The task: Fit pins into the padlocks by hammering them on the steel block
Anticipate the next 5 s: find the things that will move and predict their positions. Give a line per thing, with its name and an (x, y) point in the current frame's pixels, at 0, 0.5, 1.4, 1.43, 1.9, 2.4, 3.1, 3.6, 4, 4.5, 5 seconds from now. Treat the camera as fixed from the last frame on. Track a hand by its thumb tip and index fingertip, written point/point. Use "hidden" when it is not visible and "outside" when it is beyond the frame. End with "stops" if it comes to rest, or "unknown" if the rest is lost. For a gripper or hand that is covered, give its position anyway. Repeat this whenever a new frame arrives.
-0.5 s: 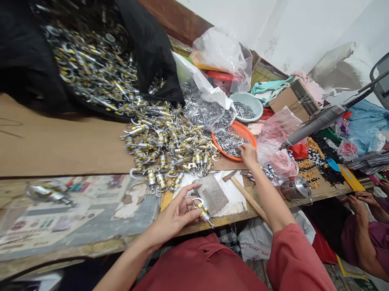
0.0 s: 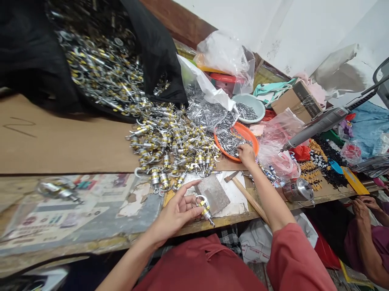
wooden-handled hammer: (246, 195) (246, 195) (246, 195) (246, 195) (246, 195) (246, 195) (244, 191) (245, 191) (238, 212) (238, 215) (238, 189)
left hand: (205, 206)/(200, 182) (205, 206)/(199, 183) (205, 206)/(205, 186) (205, 207)/(205, 186) (205, 206)/(204, 186) (204, 207)/(204, 186) (205, 207)/(203, 187) (205, 207)/(203, 186) (206, 207)/(204, 185) (206, 207)/(203, 184) (204, 207)/(205, 204)
right hand: (239, 149)/(235, 148) (236, 146)/(238, 145) (214, 204)/(205, 204) (213, 205)/(204, 203) (213, 195)/(210, 197) (203, 201)/(202, 204) (243, 196)/(242, 187) (246, 200)/(246, 190) (242, 220)/(232, 207) (242, 219)/(226, 205) (233, 187)/(230, 180)

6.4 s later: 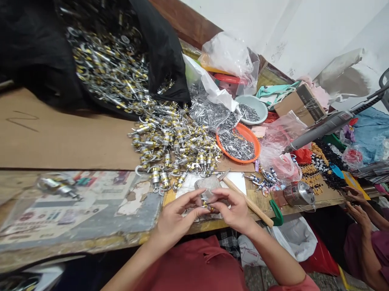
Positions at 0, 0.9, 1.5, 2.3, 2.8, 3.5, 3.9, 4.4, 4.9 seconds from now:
silver and brass padlock: (205, 205) (208, 211) (204, 208) (205, 213) (206, 212) (205, 212) (205, 213) stops
left hand: (204, 206)/(207, 190) (203, 206)/(205, 211) (207, 214)/(205, 194) (206, 215)/(206, 189) (205, 214)/(205, 184) (208, 214)/(213, 201) (207, 216)/(212, 203) (207, 217)/(212, 204) (206, 220)/(210, 207)
right hand: (214, 204)/(209, 195) (220, 216)/(208, 214) (210, 216)/(206, 210) (242, 155)/(237, 153) (232, 167)/(227, 166) (214, 206)/(208, 208) (216, 210)/(209, 213) (216, 214)/(209, 218) (216, 215)/(208, 221)

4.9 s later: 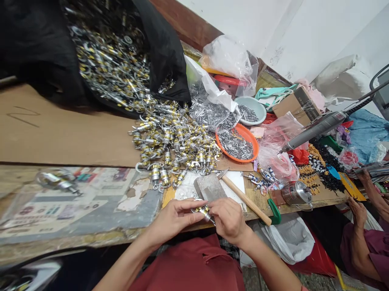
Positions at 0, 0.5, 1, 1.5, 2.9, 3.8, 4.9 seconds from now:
left hand: (205, 216)/(209, 204) (204, 216)/(209, 205) (204, 214)/(209, 206) (204, 216)/(209, 207) (204, 216)/(207, 206) (204, 215)/(207, 206) (206, 212)/(206, 190)
right hand: (215, 211)/(208, 217) (215, 211)/(206, 216) (215, 211)/(206, 215) (214, 211)/(206, 216) (213, 209)/(204, 203) (213, 210)/(204, 205) (216, 205)/(219, 201)

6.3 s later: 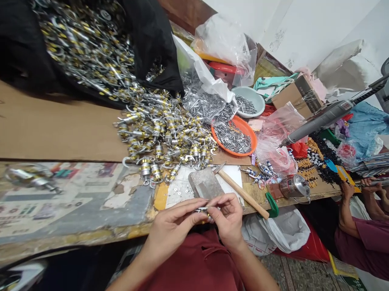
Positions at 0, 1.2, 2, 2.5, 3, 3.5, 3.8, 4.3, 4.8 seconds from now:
silver and brass padlock: (204, 213) (205, 214) (202, 214) (200, 208) stops
left hand: (204, 212)/(206, 204) (202, 214)/(204, 212) (199, 214)/(201, 219) (201, 214)/(196, 189) (199, 200)/(193, 181) (198, 199)/(195, 175) stops
right hand: (210, 208)/(218, 205) (211, 214)/(217, 208) (212, 225)/(202, 224) (202, 219)/(202, 211) (238, 148)/(235, 145) (241, 140)/(237, 139) (211, 183)/(206, 186) (208, 199)/(201, 204) (202, 198)/(194, 197)

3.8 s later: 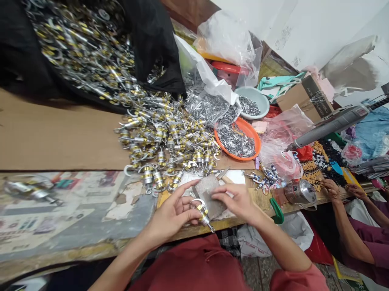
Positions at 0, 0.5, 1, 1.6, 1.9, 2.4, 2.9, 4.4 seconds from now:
silver and brass padlock: (203, 213) (203, 214) (203, 217) (204, 216) (204, 215) (204, 216) (204, 216) (210, 209)
wooden-handled hammer: (244, 198) (244, 198) (244, 198) (244, 198) (242, 194) (249, 199) (246, 219) (246, 201)
left hand: (203, 210)/(198, 182) (203, 211)/(200, 183) (203, 210)/(200, 183) (204, 211)/(200, 184) (203, 212)/(200, 184) (204, 211)/(200, 183) (204, 211)/(200, 183) (205, 210)/(206, 212)
right hand: (215, 192)/(211, 195) (212, 209)/(205, 214) (207, 208)/(198, 207) (203, 205)/(195, 208) (236, 189)/(233, 185) (246, 207)/(245, 197) (246, 230)/(240, 217) (248, 149)/(245, 151)

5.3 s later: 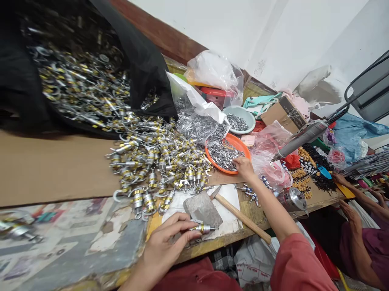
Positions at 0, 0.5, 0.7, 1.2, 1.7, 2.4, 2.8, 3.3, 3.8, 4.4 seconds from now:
silver and brass padlock: (202, 229) (199, 226) (194, 231) (196, 243) (202, 238) (193, 230) (194, 231) (193, 231) (189, 225) (193, 231)
left hand: (197, 229)/(200, 230) (195, 230)/(197, 218) (194, 233)/(195, 215) (195, 243)/(204, 239) (198, 235)/(201, 241) (191, 228)/(189, 206) (191, 228)/(189, 201) (193, 230)/(192, 201) stops
right hand: (233, 161)/(230, 162) (205, 210)/(199, 214) (203, 230)/(194, 237) (209, 239)/(196, 246) (215, 254)/(200, 253) (237, 169)/(229, 170) (234, 165)/(230, 164) (209, 199)/(205, 201) (197, 235)/(193, 237) (233, 207)/(232, 198)

